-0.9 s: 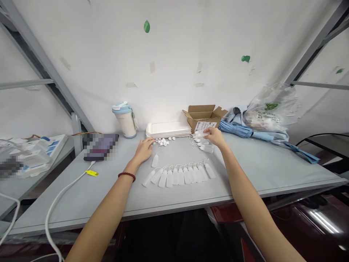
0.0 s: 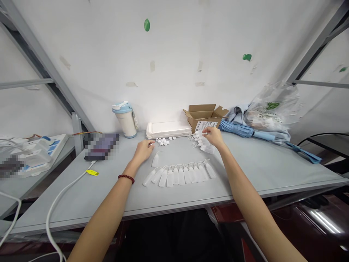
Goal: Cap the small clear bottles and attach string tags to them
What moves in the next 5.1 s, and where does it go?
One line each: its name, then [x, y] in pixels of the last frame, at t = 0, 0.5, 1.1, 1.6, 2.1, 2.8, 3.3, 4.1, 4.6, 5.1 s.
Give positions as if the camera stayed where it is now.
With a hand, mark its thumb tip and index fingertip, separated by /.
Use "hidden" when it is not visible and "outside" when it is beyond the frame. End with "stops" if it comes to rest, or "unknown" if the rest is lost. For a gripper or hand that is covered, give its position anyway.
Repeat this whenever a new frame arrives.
small clear bottle with string: [155, 160] [157, 162] [171, 150] [171, 147] stops
small white bottle cap: [152, 143] [158, 144] [168, 145] stops
left hand: [154, 145]/[156, 144] [161, 158]/[152, 162] [174, 146]/[171, 148] [171, 144]/[168, 141] [171, 144]/[169, 142] [171, 144]/[166, 142] [170, 140]/[167, 147] [172, 142]/[170, 149] [172, 144]/[171, 145] [171, 141]/[168, 151]
right hand: [203, 135]/[202, 134] [191, 138]/[190, 139] [174, 152]/[171, 150] [171, 152]/[174, 142] [171, 153]/[174, 147] [171, 150]/[173, 146] [171, 148]/[176, 145] [173, 147]/[176, 144] stops

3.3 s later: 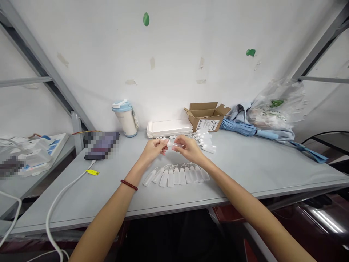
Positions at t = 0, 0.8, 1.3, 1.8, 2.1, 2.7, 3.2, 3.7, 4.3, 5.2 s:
small clear bottle with string: [171, 144] [173, 145] [172, 145] [172, 144] [172, 143] [174, 144] [174, 144] [175, 144] [176, 144] [196, 133]
left hand: [170, 140]/[168, 146] [173, 141]/[170, 148] [173, 143]/[172, 144] [171, 140]/[168, 150] [169, 137]/[167, 149] [173, 145]/[172, 145] [172, 141]/[170, 150] [173, 141]/[172, 152] [174, 145]/[172, 153] [160, 143]/[162, 144]
right hand: [172, 148]/[176, 144] [174, 146]/[177, 143] [175, 143]/[179, 140] [173, 145]/[177, 141] [173, 146]/[176, 141] [177, 141]/[177, 144] [176, 140]/[176, 143] [178, 138]/[176, 141] [178, 139]/[181, 145] [188, 129]/[192, 136]

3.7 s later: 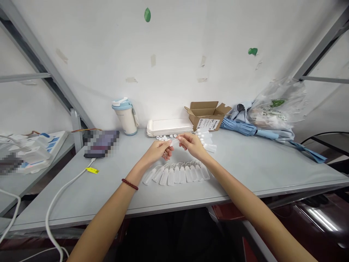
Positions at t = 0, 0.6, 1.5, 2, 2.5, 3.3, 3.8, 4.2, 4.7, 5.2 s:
small clear bottle with string: [175, 143] [177, 143] [197, 132] [205, 131] [206, 134] [206, 134] hidden hidden hidden hidden
small clear bottle with string: hidden hidden [212, 169] [212, 169] [212, 169] [212, 169] [212, 169] [214, 165] [180, 138] [178, 143]
left hand: [173, 139]/[173, 150] [175, 144]/[172, 152] [160, 142]/[162, 143] [160, 144]/[166, 141] [161, 146]/[166, 143] [163, 148]/[168, 144] [164, 147]/[169, 148] [165, 148]/[169, 150] [168, 146]/[170, 143] [175, 143]/[173, 142]
right hand: [178, 137]/[177, 139] [178, 137]/[181, 144] [189, 128]/[193, 135] [207, 127]/[206, 128] [209, 132]/[211, 134] [211, 133]/[216, 135] [209, 164]/[225, 167] [211, 164]/[221, 169] [177, 140]/[181, 140] [178, 146]/[180, 143]

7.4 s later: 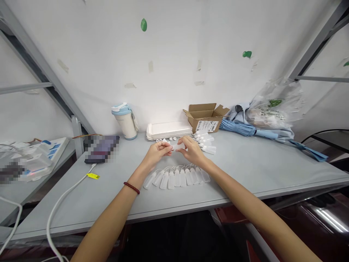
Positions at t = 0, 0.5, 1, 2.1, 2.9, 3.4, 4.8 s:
left hand: [174, 147]/[170, 147] [174, 147]/[172, 154] [173, 144]/[174, 154] [175, 150]/[173, 151] [175, 146]/[172, 156] stops

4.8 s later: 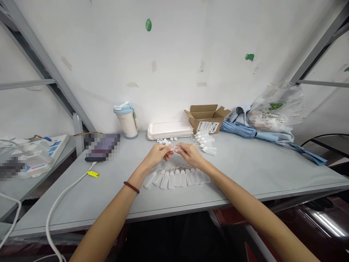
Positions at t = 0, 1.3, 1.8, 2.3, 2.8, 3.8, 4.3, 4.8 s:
small clear bottle with string: [176, 148] [177, 148] [178, 148] [201, 132] [209, 133] [206, 134] [205, 135] hidden
left hand: [175, 145]/[172, 155] [176, 146]/[173, 156] [173, 145]/[172, 153] [162, 148]/[168, 143] [163, 149]/[170, 145] [164, 150]/[169, 148] [166, 151]/[168, 152] [166, 152]/[168, 153]
right hand: [175, 149]/[175, 151] [176, 148]/[176, 153] [178, 146]/[181, 153] [200, 131]/[197, 130] [212, 135]/[208, 131] [210, 133]/[207, 132] [203, 161]/[203, 168] [202, 169]/[203, 174]

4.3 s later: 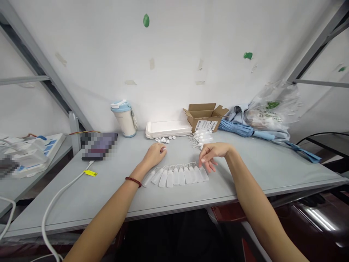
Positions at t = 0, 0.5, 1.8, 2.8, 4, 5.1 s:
small clear bottle with string: [204, 174] [204, 174] [184, 150] [178, 150] stops
small white bottle cap: [165, 148] [165, 149] [172, 150] stops
left hand: [165, 150]/[166, 151] [165, 150]/[166, 152] [176, 151]/[170, 150] [175, 149]/[175, 147] [174, 147]/[172, 153] [176, 151]/[176, 150]
right hand: [201, 160]/[201, 166] [200, 167]/[202, 173] [183, 149]/[184, 149] [178, 153]/[175, 150] [177, 152]/[173, 148] [178, 149]/[180, 146]

